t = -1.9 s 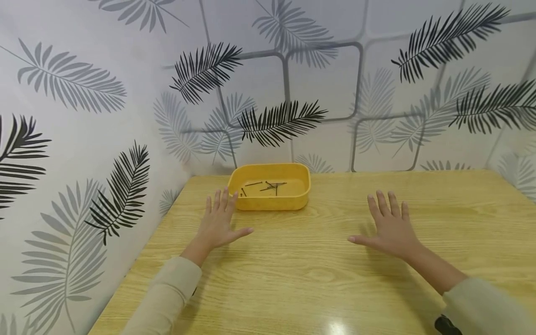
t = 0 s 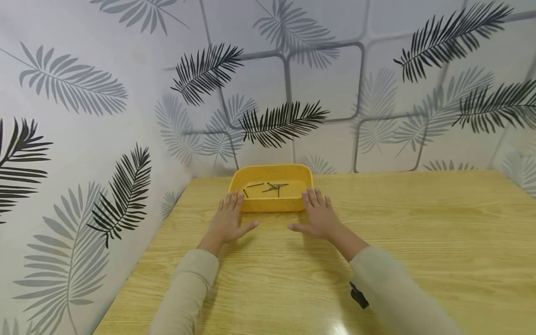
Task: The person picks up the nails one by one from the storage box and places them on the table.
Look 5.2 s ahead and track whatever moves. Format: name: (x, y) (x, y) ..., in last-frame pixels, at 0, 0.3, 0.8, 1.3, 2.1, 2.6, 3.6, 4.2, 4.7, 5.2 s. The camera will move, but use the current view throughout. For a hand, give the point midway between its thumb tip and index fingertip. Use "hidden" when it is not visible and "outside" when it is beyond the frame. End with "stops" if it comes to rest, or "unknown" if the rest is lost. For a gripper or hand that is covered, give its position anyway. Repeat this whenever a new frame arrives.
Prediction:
yellow plastic storage box: (271, 188) (271, 188) (271, 188) (272, 189) (272, 191) (273, 193) (275, 197) (277, 200) (278, 201) (279, 203)
right hand: (296, 204) (295, 206) (298, 206) (298, 206) (300, 209) (301, 210) (304, 215) (306, 218) unknown

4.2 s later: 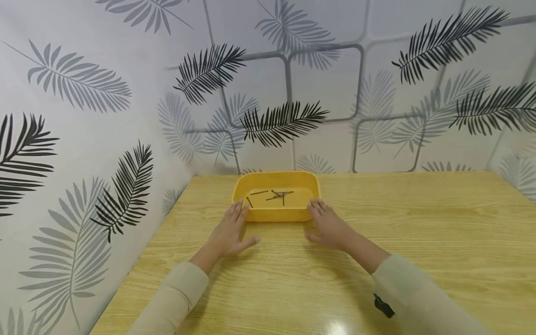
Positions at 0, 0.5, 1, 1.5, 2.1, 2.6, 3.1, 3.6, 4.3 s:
yellow plastic storage box: (276, 196) (278, 198) (279, 200) (280, 202) (282, 205) (285, 208) (287, 211) (289, 213) (291, 216)

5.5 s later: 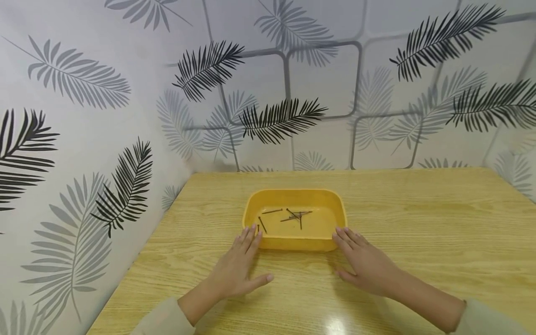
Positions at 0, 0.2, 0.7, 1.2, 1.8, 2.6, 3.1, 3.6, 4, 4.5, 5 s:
yellow plastic storage box: (295, 219) (296, 220) (298, 224) (299, 226) stops
right hand: (329, 245) (330, 248) (333, 253) (335, 256) (336, 258) (294, 224) (272, 224) (265, 229) (263, 228) (257, 229) (253, 229)

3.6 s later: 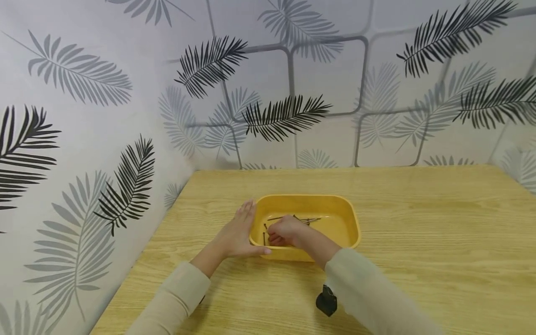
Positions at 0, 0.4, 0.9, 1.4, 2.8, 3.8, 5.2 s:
dark metal nail: (264, 239) (264, 239) hidden hidden (281, 215) (310, 202) (367, 196)
right hand: (268, 228) (266, 226) (261, 228) (256, 227) (281, 213) (308, 198) (360, 190)

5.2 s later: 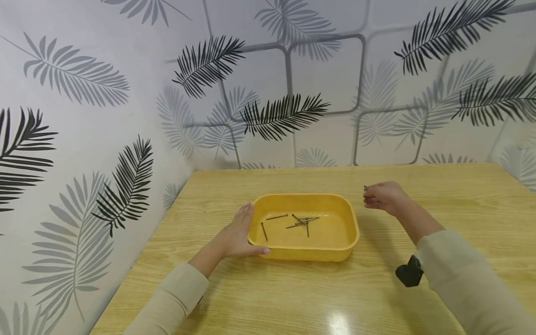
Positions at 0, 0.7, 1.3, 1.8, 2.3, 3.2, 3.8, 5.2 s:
dark metal nail: (365, 195) (372, 207) (375, 215) (373, 216) stops
right hand: (358, 189) (362, 203) (368, 212) unknown

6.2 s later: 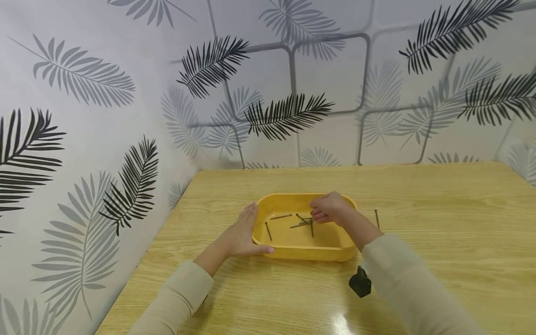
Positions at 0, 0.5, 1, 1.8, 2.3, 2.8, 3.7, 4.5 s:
right hand: (309, 202) (294, 210) (282, 215) (266, 222) (261, 221) (259, 219) (256, 221) (270, 215)

